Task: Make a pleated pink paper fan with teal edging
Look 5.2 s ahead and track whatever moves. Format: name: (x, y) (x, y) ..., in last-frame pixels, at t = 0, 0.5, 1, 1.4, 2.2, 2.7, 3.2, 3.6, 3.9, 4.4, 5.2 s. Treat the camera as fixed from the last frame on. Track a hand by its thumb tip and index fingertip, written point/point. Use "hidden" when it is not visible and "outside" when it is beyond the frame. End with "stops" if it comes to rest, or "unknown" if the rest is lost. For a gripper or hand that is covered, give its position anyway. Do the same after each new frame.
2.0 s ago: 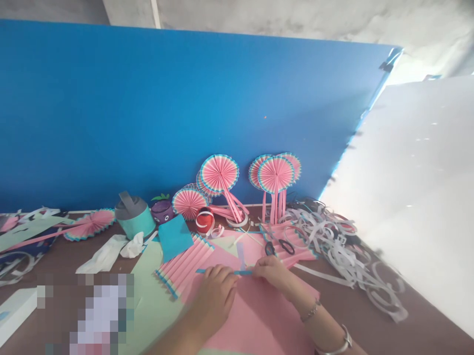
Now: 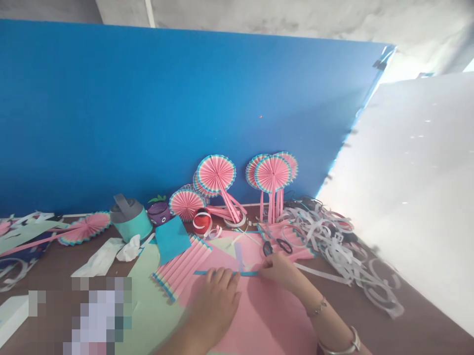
pink paper sheet with teal edging: (231, 302) (230, 302) (230, 303) (231, 300) (240, 286) (256, 256) (246, 250) (237, 273) (225, 300) (221, 309) (219, 308)
left hand: (237, 291)/(242, 276) (237, 291)/(242, 277) (237, 292)/(242, 276) (235, 291)/(241, 273) (228, 284)/(240, 264) (207, 256)/(201, 239) (212, 254)/(213, 249) (200, 249)/(199, 246) (226, 262)/(232, 244) (240, 261)/(244, 267) (239, 261)/(243, 269)

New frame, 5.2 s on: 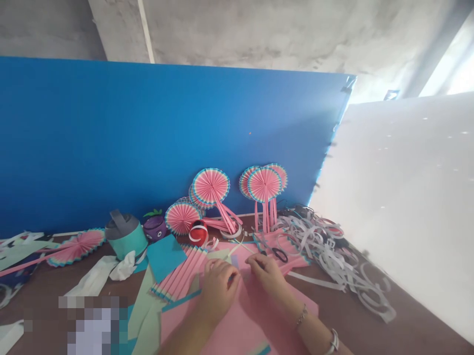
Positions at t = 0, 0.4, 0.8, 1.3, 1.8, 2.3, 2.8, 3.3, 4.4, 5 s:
pale green paper square: (220, 259) (220, 259) (220, 260) (238, 229) (231, 243) (233, 248) (232, 245) (237, 250) (248, 274) (211, 245)
black-handled scissors: (270, 250) (270, 250) (270, 250) (270, 250) (270, 250) (270, 252) (278, 240) (278, 246) hidden (264, 255)
left hand: (236, 273)/(239, 281) (241, 282)/(247, 285) (235, 291)/(247, 284) (242, 291)/(247, 293) (224, 255)/(226, 253) (218, 260)/(211, 248) (213, 254)/(207, 247) (220, 254)/(219, 244) (230, 264)/(234, 260) (201, 249)/(201, 244)
right hand: (250, 262)/(246, 269) (255, 255)/(243, 241) (229, 248)/(226, 249) (263, 220)/(260, 221) (269, 234)/(268, 242) (275, 256)/(273, 251) (271, 242)/(270, 234) (263, 244)/(269, 241) (249, 260)/(248, 248) (257, 259)/(255, 255)

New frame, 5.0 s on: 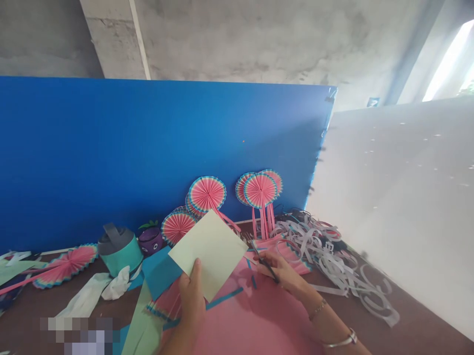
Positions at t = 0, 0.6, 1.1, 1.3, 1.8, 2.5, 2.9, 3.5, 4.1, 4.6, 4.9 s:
right hand: (256, 266)/(255, 263) (255, 274)/(254, 270) (256, 275)/(254, 270) (256, 275)/(254, 270) (257, 276)/(254, 271) stops

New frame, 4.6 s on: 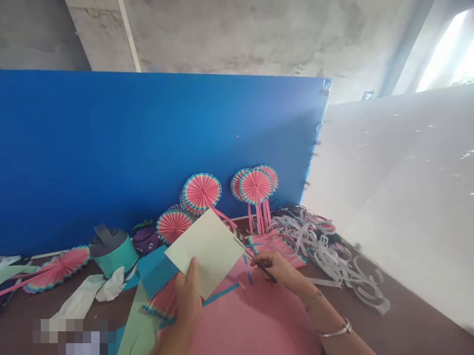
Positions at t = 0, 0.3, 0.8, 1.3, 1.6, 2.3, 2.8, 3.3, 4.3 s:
pale green paper square: (205, 252) (205, 253) (205, 252) (215, 258) (216, 258) (215, 258) (215, 258) (215, 258) (225, 264)
left hand: (195, 257)/(195, 251) (194, 257)/(195, 250) (196, 257)/(196, 250) (204, 259)/(205, 254) (205, 260)/(206, 255) (206, 259)/(206, 255) (205, 259)/(206, 255) (205, 259)/(207, 255) (213, 262)/(215, 258)
right hand: (257, 272)/(253, 269) (256, 271)/(252, 269) (255, 273)/(251, 267) (252, 271)/(251, 270) (250, 270)/(249, 269) (248, 270)/(250, 270) (248, 271)/(251, 271) (248, 272)/(248, 269) (259, 271)/(246, 265)

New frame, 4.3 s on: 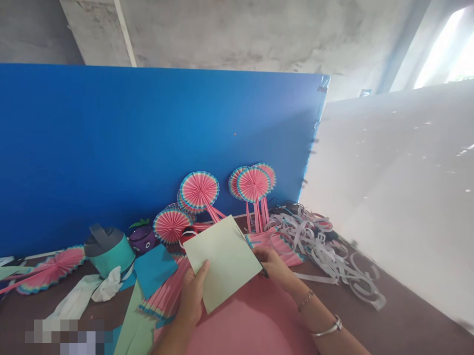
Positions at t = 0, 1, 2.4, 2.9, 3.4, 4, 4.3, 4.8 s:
pale green paper square: (222, 262) (222, 262) (230, 268) (230, 268) (232, 269) (212, 256) (193, 246) (195, 250)
black-handled scissors: (252, 250) (251, 251) (253, 246) (254, 246) (255, 247) (262, 254) (270, 242) (274, 248)
left hand: (211, 260)/(213, 256) (212, 259)/(213, 257) (218, 263)/(220, 261) (218, 263)/(220, 260) (219, 265)/(221, 263) (197, 258)/(195, 259) (187, 257)/(185, 256) (204, 259)/(201, 257)
right hand: (256, 269)/(244, 263) (255, 267)/(245, 263) (247, 263)/(245, 258) (247, 263)/(245, 257) (248, 261)/(244, 256) (253, 251)/(257, 248) (271, 247)/(270, 243) (274, 252)/(278, 244)

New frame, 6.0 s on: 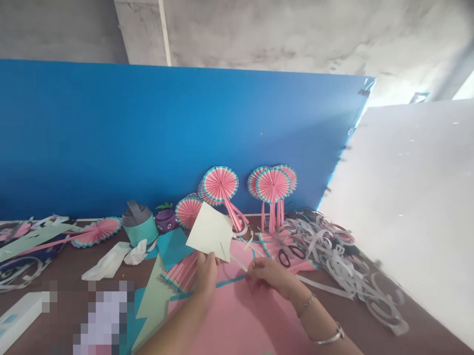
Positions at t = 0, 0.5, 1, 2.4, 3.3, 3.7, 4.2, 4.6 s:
pink paper sheet with teal edging: (226, 319) (233, 321) hidden (258, 306) stops
thin pale green paper strip: (239, 263) (226, 264) hidden (253, 268) (251, 278) (240, 267) (240, 266) (238, 270)
left hand: (215, 257)/(212, 255) (211, 251)/(210, 248) (209, 251)/(208, 265) (258, 325)/(262, 306) (235, 286)/(245, 281) (219, 274)/(230, 268) (218, 266)/(217, 267) (213, 270)/(209, 277)

